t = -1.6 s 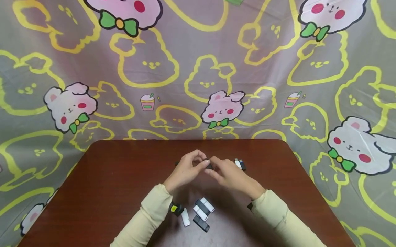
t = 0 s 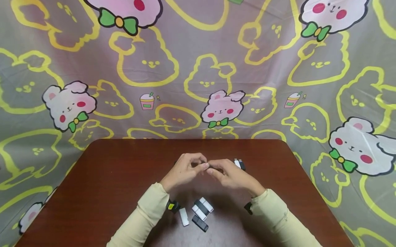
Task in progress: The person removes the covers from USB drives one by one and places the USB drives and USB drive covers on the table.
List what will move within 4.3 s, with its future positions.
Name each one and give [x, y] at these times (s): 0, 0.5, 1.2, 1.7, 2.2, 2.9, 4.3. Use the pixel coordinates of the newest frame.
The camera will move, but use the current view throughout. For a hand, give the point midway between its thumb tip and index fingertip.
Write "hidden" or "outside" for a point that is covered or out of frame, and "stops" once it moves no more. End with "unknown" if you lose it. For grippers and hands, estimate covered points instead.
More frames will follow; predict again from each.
black USB drive: [211, 166] [212, 165] [237, 152] [238, 143] [233, 151] [233, 165] hidden
black USB cap: [205, 163] [205, 162] hidden hidden [183, 155] [185, 156] [188, 154]
left hand: [209, 167] [210, 166] [179, 148] [182, 151] [186, 157] [186, 158] [190, 157]
right hand: [205, 173] [206, 172] [236, 160] [237, 150] [234, 157] [234, 170] [225, 169]

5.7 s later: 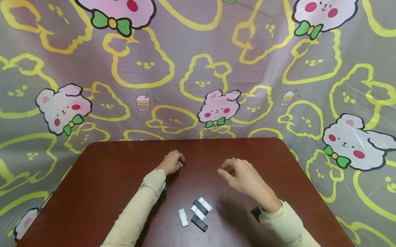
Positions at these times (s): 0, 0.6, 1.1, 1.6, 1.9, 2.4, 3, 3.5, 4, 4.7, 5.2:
white USB drive: [207, 206] [207, 206] [207, 206] [205, 205] [204, 204] [205, 186] [205, 172] [206, 167] [207, 166] stops
white USB cap: [201, 200] [201, 200] [201, 200] [199, 199] [201, 198] [205, 179] [205, 164] [202, 161] [203, 161] [203, 162] [195, 151]
left hand: [183, 164] [173, 159] [165, 172] [166, 178] [171, 179] [181, 174] [204, 167] [207, 164] [208, 164] [207, 163] [199, 154]
right hand: [219, 174] [211, 173] [203, 195] [204, 206] [203, 206] [204, 187] [204, 172] [204, 169] [204, 172] [202, 169] [206, 164]

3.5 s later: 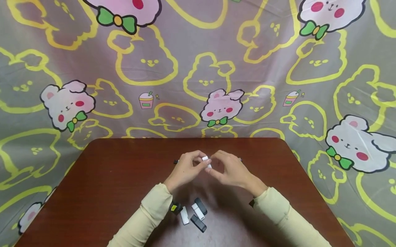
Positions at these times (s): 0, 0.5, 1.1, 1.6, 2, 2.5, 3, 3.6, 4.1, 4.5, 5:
white USB drive: [209, 165] [210, 165] [211, 165] [213, 163] [222, 155] [230, 144] [230, 150] [227, 162] [227, 164] stops
white USB cap: [205, 159] [206, 160] [206, 160] [198, 150] [192, 147] [188, 151] stops
left hand: [210, 162] [211, 163] [210, 162] [202, 152] [193, 149] [190, 155] stops
right hand: [206, 168] [206, 171] [205, 167] [209, 163] [219, 157] [230, 149] [230, 156] [227, 166] [230, 171] [232, 169] [233, 164]

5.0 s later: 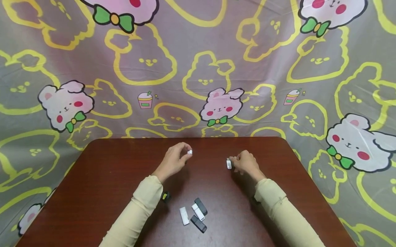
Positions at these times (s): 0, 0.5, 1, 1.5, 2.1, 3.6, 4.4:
white USB cap: [190, 152] [192, 152] [191, 158] [191, 161] stops
left hand: [191, 153] [192, 152] [190, 159] [190, 161] [190, 160] [163, 171] [162, 174]
right hand: [233, 164] [231, 156] [225, 160] [224, 165] [226, 163] [199, 189] [201, 207]

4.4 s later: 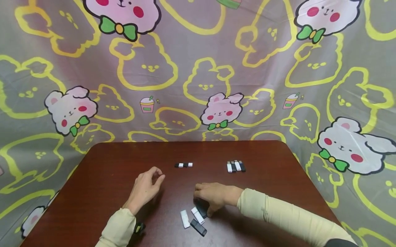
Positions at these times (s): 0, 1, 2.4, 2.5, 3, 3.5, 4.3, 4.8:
black USB drive: [202, 211] [200, 210] [204, 172] [205, 172] [206, 166] stops
black USB cap: [197, 203] [197, 202] [206, 163] [206, 163] [204, 160] [204, 159] [203, 161] [201, 161]
left hand: [163, 176] [167, 177] [206, 164] [207, 164] [205, 162] [205, 161] [206, 165] [203, 164]
right hand: [202, 209] [200, 210] [204, 171] [204, 171] [204, 169] [206, 171] [205, 173] [202, 169]

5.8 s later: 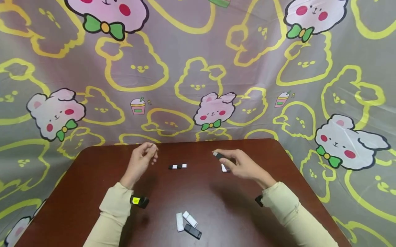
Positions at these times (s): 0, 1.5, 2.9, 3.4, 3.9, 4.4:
black USB drive: [219, 156] [218, 158] [218, 164] stops
black USB cap: hidden [182, 159] [190, 161] [192, 163] stops
right hand: [214, 159] [220, 165] [220, 172] [220, 172] [219, 165] [219, 168]

